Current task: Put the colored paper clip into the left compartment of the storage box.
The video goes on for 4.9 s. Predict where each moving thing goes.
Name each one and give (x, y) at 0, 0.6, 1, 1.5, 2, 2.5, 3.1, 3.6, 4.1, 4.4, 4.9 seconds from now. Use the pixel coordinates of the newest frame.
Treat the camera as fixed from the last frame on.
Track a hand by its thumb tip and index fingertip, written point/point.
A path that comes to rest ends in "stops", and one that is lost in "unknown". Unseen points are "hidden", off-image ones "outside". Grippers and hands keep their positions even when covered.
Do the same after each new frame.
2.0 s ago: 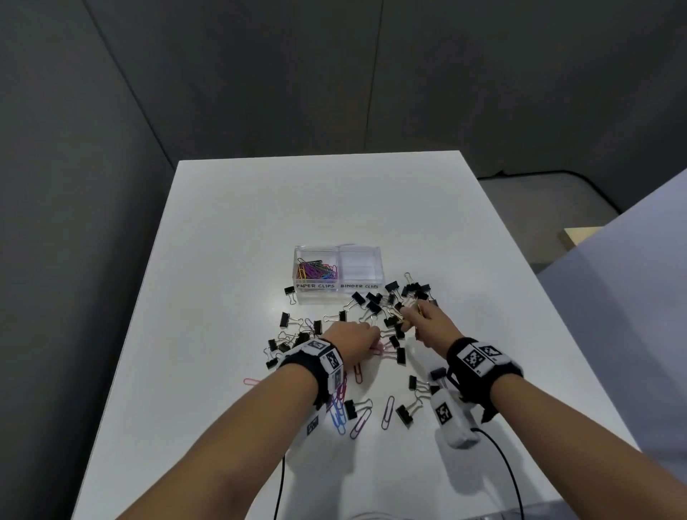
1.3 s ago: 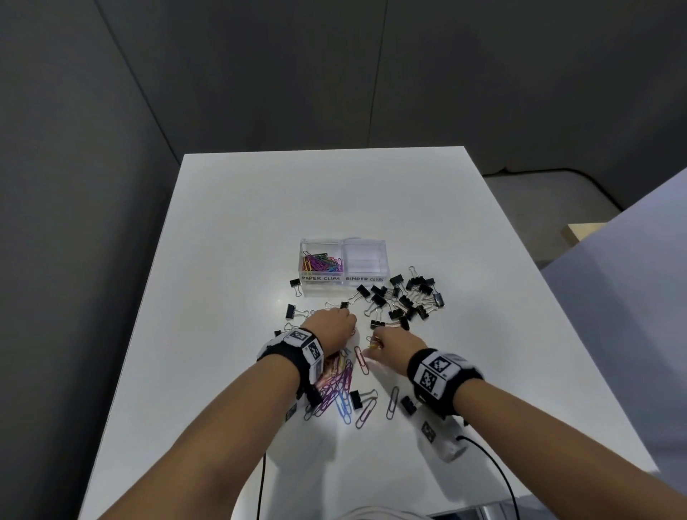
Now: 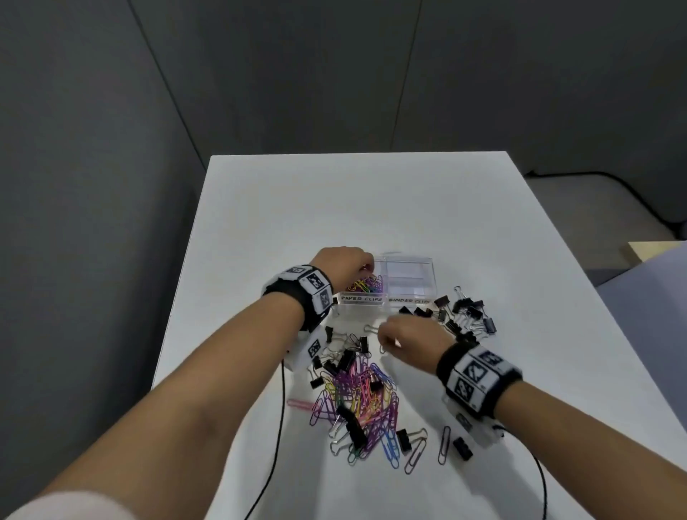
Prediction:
left hand: (370, 267)/(370, 266) (363, 343)/(366, 328) (366, 342)/(362, 328) (347, 323)/(354, 312) (368, 337)/(370, 332) (367, 323)/(353, 327) (365, 335)/(361, 322) (347, 339)/(349, 333) (359, 378)/(377, 371) (355, 365)/(363, 358) (356, 355)/(361, 348)
right hand: (382, 338)/(382, 342) (382, 386)/(376, 374) (395, 341)/(386, 331) (398, 348)/(390, 317) (410, 339)/(407, 316) (386, 356)/(392, 352) (398, 353)/(399, 350) (374, 377)/(386, 371) (397, 400)/(383, 386) (398, 386)/(393, 374) (404, 375)/(405, 366)

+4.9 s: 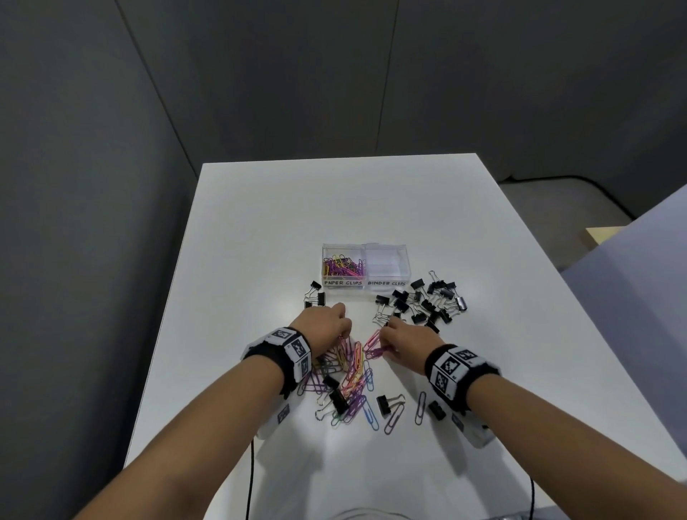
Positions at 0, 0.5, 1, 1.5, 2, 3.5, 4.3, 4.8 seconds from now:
left hand: (338, 331)/(344, 327) (334, 309)/(343, 310) (348, 311)/(335, 314) (351, 308)/(333, 319) (348, 320)/(331, 309) (355, 326)/(341, 313) (320, 291)/(319, 291) (319, 245)/(319, 246)
right hand: (382, 348)/(384, 341) (381, 343)/(384, 342) (388, 341)/(392, 340) (390, 337)/(396, 339) (391, 308)/(392, 320) (369, 336)/(371, 326) (359, 265)/(357, 267) (346, 258)/(343, 258)

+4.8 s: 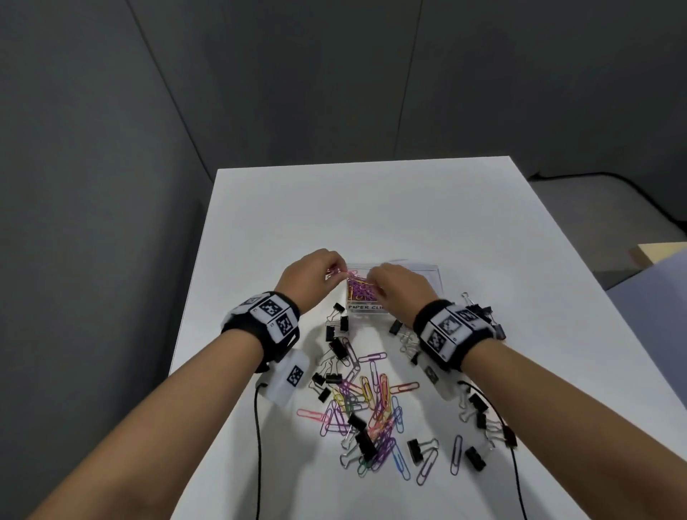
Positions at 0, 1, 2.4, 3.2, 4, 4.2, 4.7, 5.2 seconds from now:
left hand: (345, 269)/(344, 270) (381, 354)/(373, 342) (333, 384)/(323, 378) (348, 364)/(352, 359) (295, 306)/(304, 296) (306, 287)/(302, 275) (307, 292)/(303, 292) (339, 340)/(344, 332)
right hand: (374, 283)/(370, 282) (410, 376)/(409, 374) (434, 396)/(414, 377) (397, 376)/(396, 370) (398, 347)/(391, 346) (388, 346)/(391, 352) (394, 338)/(395, 339) (393, 356)/(406, 354)

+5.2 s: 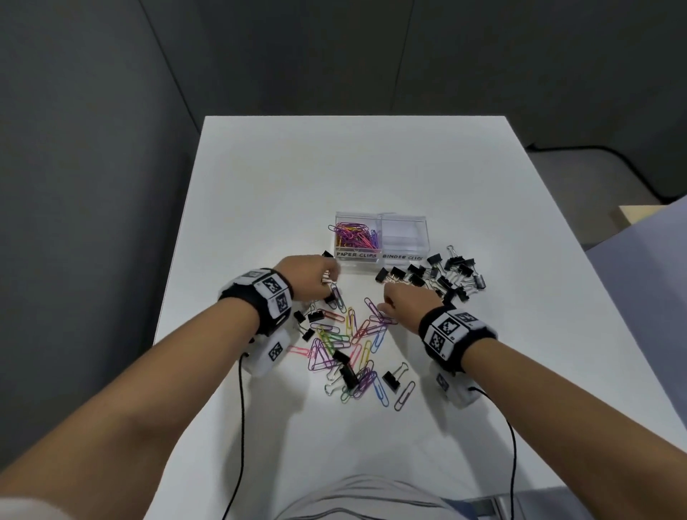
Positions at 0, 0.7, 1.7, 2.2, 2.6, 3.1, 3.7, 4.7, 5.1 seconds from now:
left hand: (327, 283)/(333, 277) (331, 298)/(346, 280) (338, 269)/(335, 271) (355, 275)/(329, 283) (355, 277)/(345, 274) (349, 276)/(343, 278) (317, 232)/(327, 221) (378, 241)/(377, 229) (346, 334)/(350, 315)
right hand: (378, 299)/(391, 299) (379, 305)/(381, 301) (391, 287)/(389, 280) (364, 304)/(377, 300) (380, 306)/(384, 304) (401, 284)/(403, 283) (357, 228)/(355, 227) (386, 339)/(372, 329) (384, 358)/(375, 342)

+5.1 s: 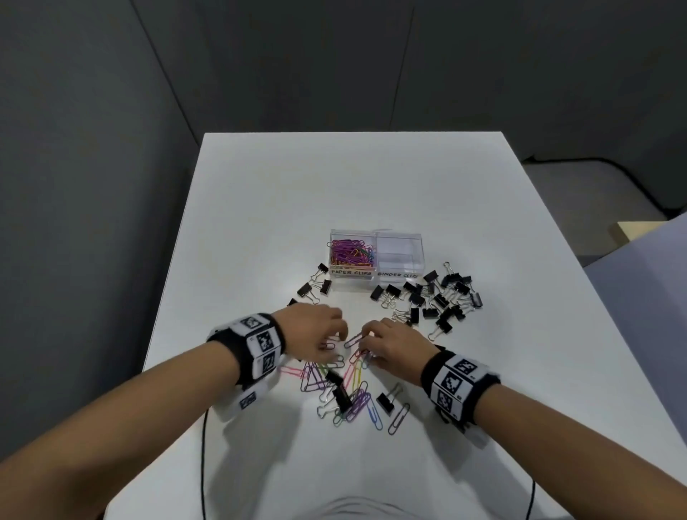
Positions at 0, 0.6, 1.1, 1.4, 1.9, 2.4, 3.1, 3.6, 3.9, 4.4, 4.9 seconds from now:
left hand: (339, 354)/(344, 334) (343, 338)/(342, 326) (337, 307)/(342, 307) (337, 294)/(331, 303) (326, 295)/(334, 293) (337, 287)/(316, 307) (340, 318)/(334, 308) (339, 304)/(334, 302) (326, 305)/(332, 303) (315, 316)/(300, 318) (301, 362)/(288, 354)
right hand: (379, 378)/(370, 361) (367, 335)/(367, 328) (375, 327)/(374, 322) (381, 319)/(379, 318) (388, 307)/(398, 310) (386, 340)/(393, 321) (362, 342)/(381, 319) (371, 325)/(378, 325) (371, 325)/(373, 318) (390, 319)/(390, 319) (385, 386)/(408, 382)

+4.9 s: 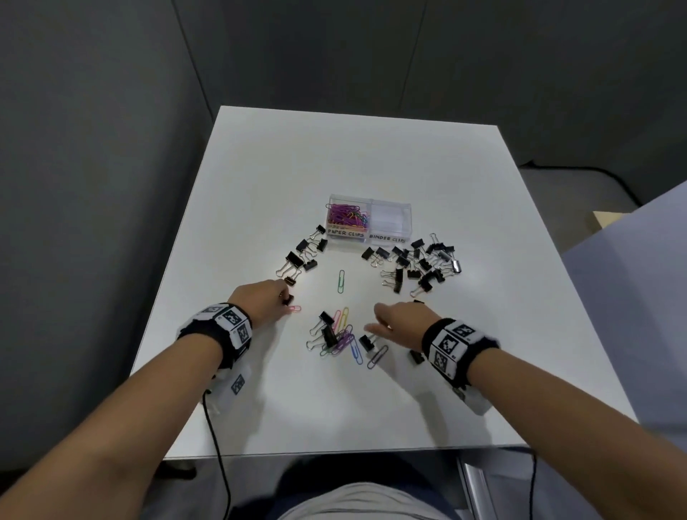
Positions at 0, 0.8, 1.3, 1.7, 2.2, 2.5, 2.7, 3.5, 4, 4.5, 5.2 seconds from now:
dark purple paper clip: (378, 357) (373, 363) (372, 338) (370, 329) hidden hidden hidden hidden hidden hidden hidden
pink paper clip: (293, 309) (310, 297) hidden hidden hidden hidden hidden hidden hidden hidden hidden
bunch of black binder clips: (328, 331) (328, 331) (328, 325) (325, 300) (324, 289) (319, 287) (317, 285) (313, 277) stops
bunch of purple paper clips: (343, 341) (343, 341) (343, 341) (343, 341) (343, 341) (343, 341) (343, 341) (343, 341) (343, 341) (341, 344) (342, 316)
left hand: (295, 304)/(284, 298) (302, 291)/(305, 287) (336, 336)/(331, 307) (329, 289)/(327, 280) (326, 299)/(313, 296) (306, 285)/(302, 290) (316, 279)/(308, 267) (326, 298)/(321, 293) (330, 313)/(302, 313) (356, 331)/(327, 320) (340, 309)/(332, 304)
right hand: (367, 324)/(388, 323) (368, 354)/(361, 336) (371, 340)/(370, 328) (373, 323)/(380, 321) (359, 295)/(361, 294) (354, 309)/(348, 303) (355, 304)/(358, 303) (354, 267)/(362, 270) (352, 285)/(357, 283) (410, 301)/(406, 298) (362, 322)/(370, 311)

